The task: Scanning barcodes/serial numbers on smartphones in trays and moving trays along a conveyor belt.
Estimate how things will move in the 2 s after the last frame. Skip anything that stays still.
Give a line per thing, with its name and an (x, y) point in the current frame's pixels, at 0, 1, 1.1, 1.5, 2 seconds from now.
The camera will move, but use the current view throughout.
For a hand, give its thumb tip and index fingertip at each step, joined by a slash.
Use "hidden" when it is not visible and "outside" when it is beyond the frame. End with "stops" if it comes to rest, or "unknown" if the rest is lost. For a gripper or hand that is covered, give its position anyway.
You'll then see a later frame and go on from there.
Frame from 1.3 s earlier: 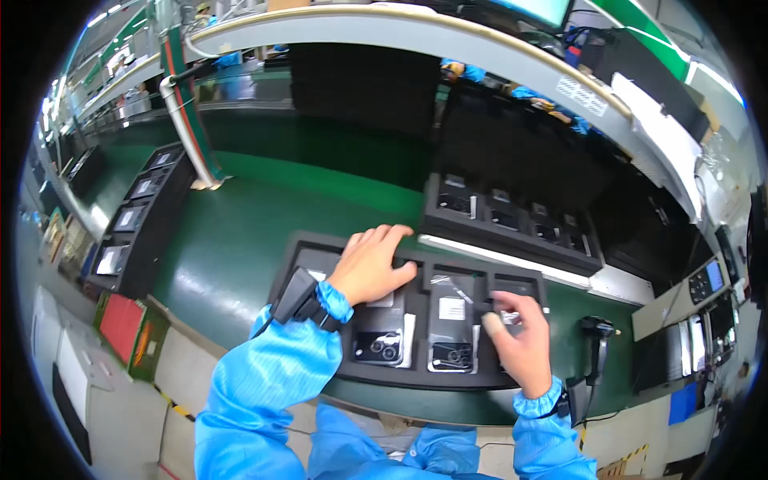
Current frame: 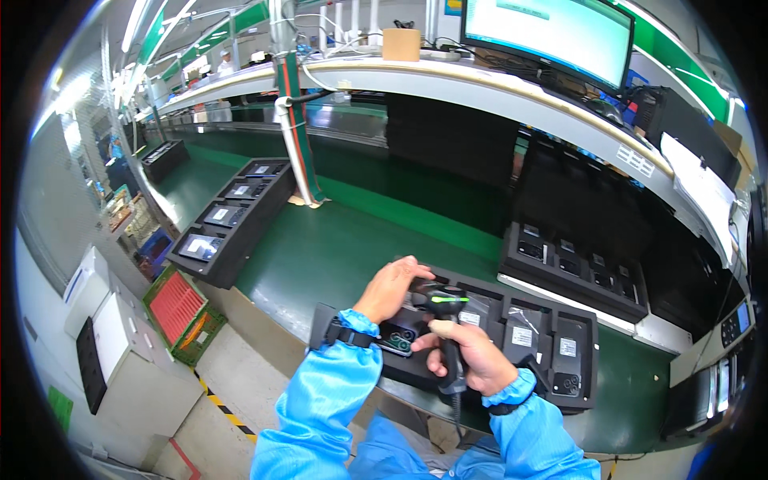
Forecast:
black handheld barcode scanner: (445, 314) (644, 375) stops
left hand: (412, 258)/(428, 276) (435, 304)/(432, 261) (434, 304)/(431, 261) (437, 301)/(434, 267) (448, 308)/(447, 272)
right hand: (435, 323)/(426, 328) (632, 384)/(635, 384) (631, 382)/(632, 384) (628, 385)/(632, 380) (627, 383)/(628, 386)

